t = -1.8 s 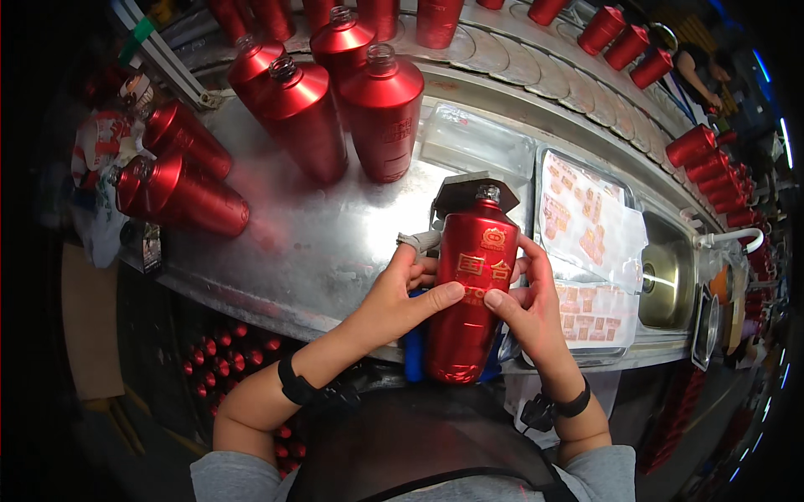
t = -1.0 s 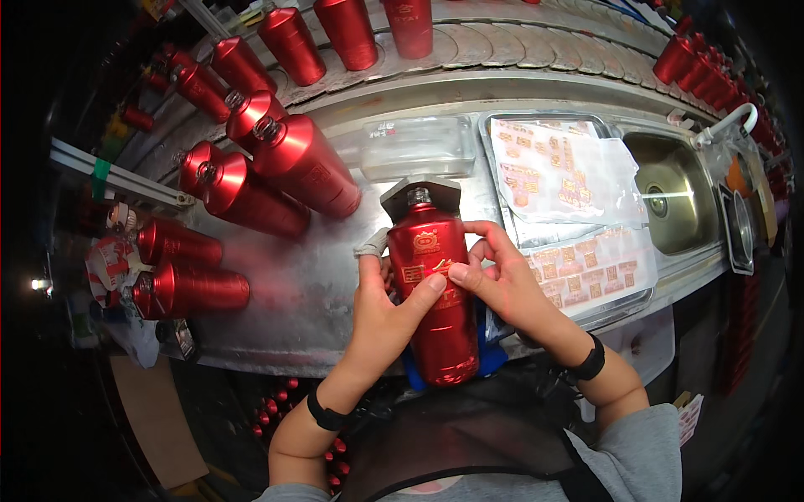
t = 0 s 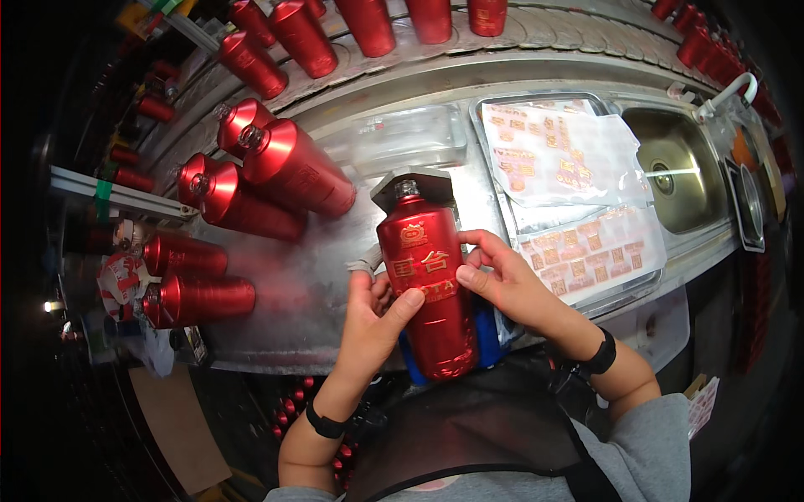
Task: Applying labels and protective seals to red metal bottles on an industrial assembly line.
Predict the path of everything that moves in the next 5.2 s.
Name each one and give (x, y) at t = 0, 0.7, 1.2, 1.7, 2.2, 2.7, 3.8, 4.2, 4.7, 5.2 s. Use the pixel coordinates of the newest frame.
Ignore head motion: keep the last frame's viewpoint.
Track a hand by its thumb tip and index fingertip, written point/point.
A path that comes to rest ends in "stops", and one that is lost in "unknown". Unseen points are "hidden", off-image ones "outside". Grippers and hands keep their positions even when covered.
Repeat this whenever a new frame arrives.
red bottle with gold lettering: (427, 286) (431, 279) (438, 285) (429, 288) (418, 289) (376, 288) (309, 282) (272, 279) (269, 279) (261, 284)
small blue-gray squeegee: hidden hidden hidden (431, 269) (435, 234) (390, 326) (311, 318) (341, 260) (342, 254) (337, 262)
left hand: (421, 291)/(390, 250) (444, 279)/(399, 253) (448, 290)/(412, 256) (437, 304)/(408, 263) (423, 299)/(397, 256) (360, 290)/(359, 267) (301, 281)/(302, 252) (285, 296)/(271, 258) (294, 290)/(286, 258) (285, 299)/(283, 276)
right hand: (454, 273)/(453, 239) (463, 269)/(464, 234) (519, 207)/(501, 210) (428, 270)/(419, 243) (432, 232)/(430, 206) (410, 350)/(374, 336) (312, 315)/(299, 301) (333, 245)/(347, 237) (335, 241)/(350, 234) (332, 249)/(343, 239)

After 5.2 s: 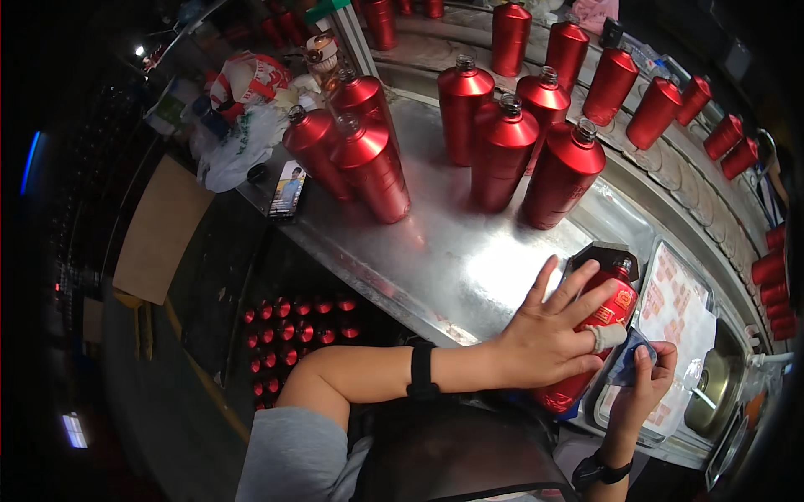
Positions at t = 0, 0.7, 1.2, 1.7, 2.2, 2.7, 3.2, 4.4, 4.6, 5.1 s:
red bottle with gold lettering: (590, 333) (598, 339) (606, 346) (606, 350) (600, 341) stops
small blue-gray squeegee: (631, 358) (628, 353) (628, 359) (627, 360) (629, 355) (598, 376) (643, 369) (627, 375) (622, 376) (611, 376)
left hand: (596, 365)/(601, 338) (585, 351)/(600, 311) (620, 327)/(624, 302) (608, 357)/(622, 335) (572, 362)/(584, 326) (565, 363)/(577, 327) (592, 369)/(605, 311) (608, 410)/(604, 331) (608, 408)/(601, 324) (547, 277)/(590, 268)
right hand: (642, 350)/(651, 348) (635, 342)/(644, 341) (635, 348)/(644, 345) (630, 354)/(643, 343) (625, 361)/(639, 358) (594, 398)/(600, 391) (648, 362)/(652, 353) (605, 343)/(616, 341) (601, 352)/(610, 355) (591, 347)/(603, 346)

